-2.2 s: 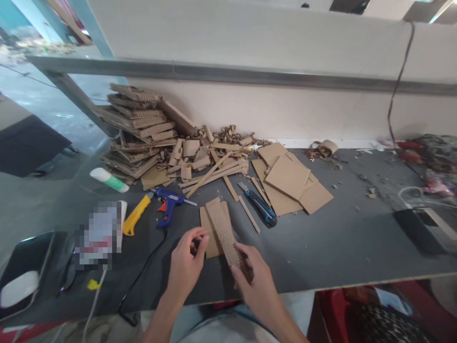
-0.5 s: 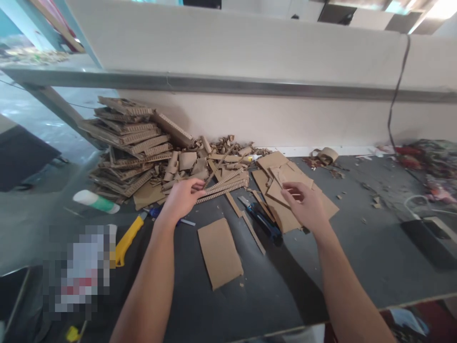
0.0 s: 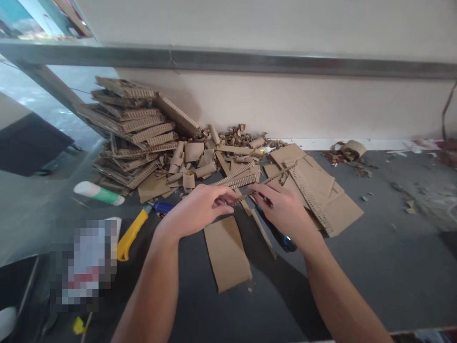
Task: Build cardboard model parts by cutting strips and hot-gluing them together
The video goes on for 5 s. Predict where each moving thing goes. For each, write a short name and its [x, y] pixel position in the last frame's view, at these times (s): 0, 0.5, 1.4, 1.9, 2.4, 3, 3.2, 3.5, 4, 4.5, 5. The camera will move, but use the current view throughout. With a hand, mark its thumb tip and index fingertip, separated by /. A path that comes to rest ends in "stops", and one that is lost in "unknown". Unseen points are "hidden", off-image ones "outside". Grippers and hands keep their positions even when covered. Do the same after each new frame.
rectangular cardboard panel: [227, 253] [227, 253] [232, 273] [232, 235] [236, 242] [240, 247] [229, 244] [228, 243] [225, 229] [221, 229] [226, 229]
blue and black utility knife: [280, 235] [280, 235] [291, 240] [299, 285] [291, 313] [265, 303] [256, 307] [271, 304] [268, 258] [254, 252] [254, 248]
thin cardboard strip: [268, 181] [283, 174] [296, 203] stops
left hand: [234, 208]/[239, 200] [228, 227]/[222, 212] [231, 261]/[222, 240] [219, 231]/[210, 228] [222, 244]/[214, 245] [227, 249]/[225, 245] [223, 253]/[225, 250] [227, 250]/[229, 240] [237, 211]/[227, 211] stops
right hand: [258, 194]/[248, 189] [289, 189]/[297, 197] [289, 241]/[290, 234] [292, 281]/[286, 262] [284, 286]/[276, 279] [255, 278]/[259, 271] [252, 285]/[252, 259] [266, 291]/[261, 276] [262, 246]/[262, 252] [252, 242]/[252, 248] [251, 237]/[253, 246]

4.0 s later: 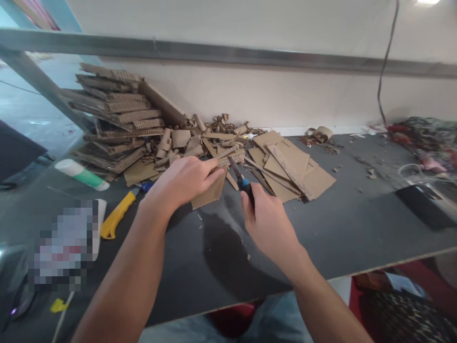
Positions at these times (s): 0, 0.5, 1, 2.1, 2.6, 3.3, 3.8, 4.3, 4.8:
blue and black utility knife: [246, 188] [233, 187] [231, 183] [235, 190] [228, 186] [227, 186] [228, 189] [229, 201] [229, 206]
left hand: [221, 171]/[213, 178] [218, 171]/[211, 177] [221, 172]/[213, 180] [224, 174]/[214, 182] [220, 171]/[211, 181] [218, 177]/[209, 182] [218, 180]/[210, 182] stops
right hand: [244, 195]/[245, 203] [236, 195]/[237, 202] [234, 191]/[237, 200] [238, 201]/[239, 207] [232, 195]/[234, 202] [232, 196]/[234, 202] [232, 198]/[234, 204] [234, 212]/[234, 217] [234, 214]/[235, 220]

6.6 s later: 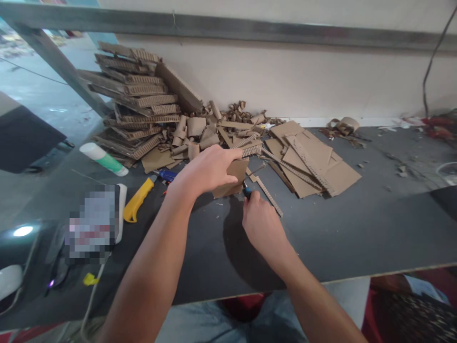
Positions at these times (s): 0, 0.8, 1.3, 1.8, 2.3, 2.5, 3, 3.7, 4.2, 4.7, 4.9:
rectangular cardboard panel: [230, 181] [229, 179] [227, 180] [219, 193] [227, 192] [227, 191] [223, 193] [211, 189] [220, 194] [220, 195] [216, 197]
blue and black utility knife: [248, 192] [248, 198] [249, 195] [277, 206] [292, 213] [292, 213] [292, 213] [280, 208] [291, 213] [291, 213] [281, 206]
narrow cardboard offcut: hidden hidden hidden [262, 224] [252, 185] [249, 186] [249, 184] hidden hidden hidden hidden
left hand: [234, 179]/[233, 171] [235, 176]/[233, 166] [235, 176]/[234, 163] [233, 181]/[222, 171] [210, 153]/[209, 160] [243, 210]/[233, 194] [240, 216]/[230, 197] [224, 196]/[217, 189] [232, 204]/[221, 196] [228, 197]/[219, 194] [220, 195]/[213, 197]
right hand: [248, 202]/[250, 207] [249, 209]/[250, 214] [251, 204]/[253, 209] [271, 210]/[274, 202] [245, 208]/[247, 218] [244, 206]/[246, 213] [245, 197]/[247, 209] [282, 211]/[285, 203] [241, 207]/[245, 212] [252, 206]/[255, 211] [275, 213]/[278, 205]

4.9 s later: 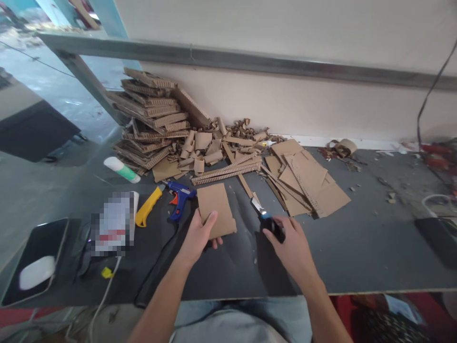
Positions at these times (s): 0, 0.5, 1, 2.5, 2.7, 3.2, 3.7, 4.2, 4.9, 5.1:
rectangular cardboard panel: [216, 211] [219, 227] [228, 226] [218, 231] [219, 231] [220, 231] [236, 219] [231, 218] [225, 214] [229, 222]
blue and black utility knife: [272, 225] [282, 239] [269, 241] [252, 229] [260, 210] [288, 205] [285, 211] [285, 211] [285, 211] [288, 219]
short flat cardboard strip: [261, 215] [261, 215] [261, 215] [245, 246] [259, 215] [266, 200] [266, 199] [258, 199] stops
left hand: [220, 211]/[214, 210] [191, 243]/[188, 236] [209, 235]/[213, 221] [220, 239]/[216, 214] [223, 241]/[220, 213] [217, 257]/[220, 216] [242, 243]/[234, 215] [221, 239]/[214, 221] [224, 234]/[228, 226] [243, 253]/[242, 235]
right hand: [266, 229]/[271, 222] [282, 244]/[282, 236] [272, 250]/[270, 239] [249, 240]/[256, 226] [259, 219]/[261, 211] [286, 213]/[288, 207] [274, 218]/[275, 214] [265, 218]/[261, 214] [270, 229]/[269, 221] [286, 230]/[291, 219]

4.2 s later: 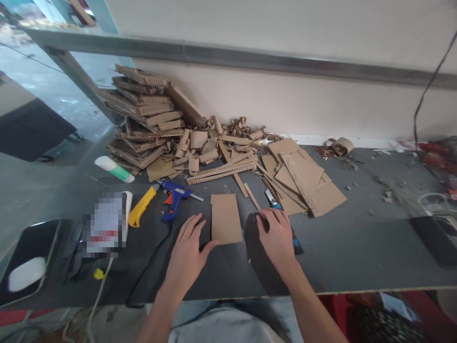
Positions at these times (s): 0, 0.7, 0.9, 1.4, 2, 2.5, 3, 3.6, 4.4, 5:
rectangular cardboard panel: [226, 218] [217, 214] [223, 222] [224, 224] [222, 232] stops
blue and black utility knife: [279, 212] [279, 212] [281, 219] [286, 222] [283, 222] [283, 220] [283, 220] [288, 227] stops
long corrugated cardboard strip: [221, 170] [221, 170] [221, 170] [221, 170] [221, 170] [228, 167] [225, 153] [218, 237] [237, 218] [238, 201]
left hand: [215, 239]/[209, 221] [216, 234]/[220, 227] [236, 253]/[235, 235] [225, 238]/[215, 213] [201, 179]/[205, 183] [215, 181]/[217, 176] [217, 176]/[215, 174] [213, 252]/[213, 250] unknown
right hand: [259, 217]/[256, 214] [264, 229]/[263, 220] [280, 230]/[286, 219] [291, 235]/[290, 226] [286, 233]/[288, 224] [287, 232]/[288, 224] [287, 232]/[288, 223] [233, 243]/[227, 234] [235, 215]/[234, 212] [234, 207]/[238, 205]

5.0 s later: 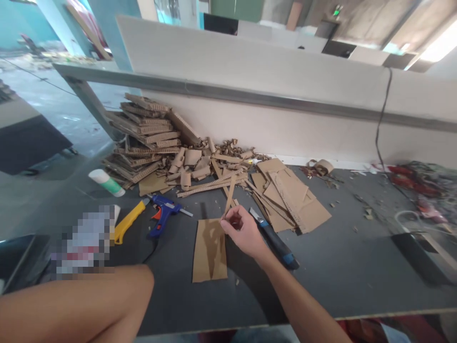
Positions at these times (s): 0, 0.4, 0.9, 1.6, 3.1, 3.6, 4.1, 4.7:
rectangular cardboard panel: [210, 250] [210, 250] [210, 250] [210, 250] [206, 254] [208, 235] [210, 238] [207, 219]
long corrugated cardboard strip: [227, 214] [233, 234] [237, 227] [220, 219] [223, 273] [219, 265] [217, 269] [229, 230]
right hand: [223, 221]/[227, 220] [227, 221]/[234, 217] [231, 219]/[234, 216] [230, 227]/[231, 228] [219, 246]/[225, 249] [219, 239]/[225, 247] [219, 238]/[229, 248] [223, 228]/[224, 237]

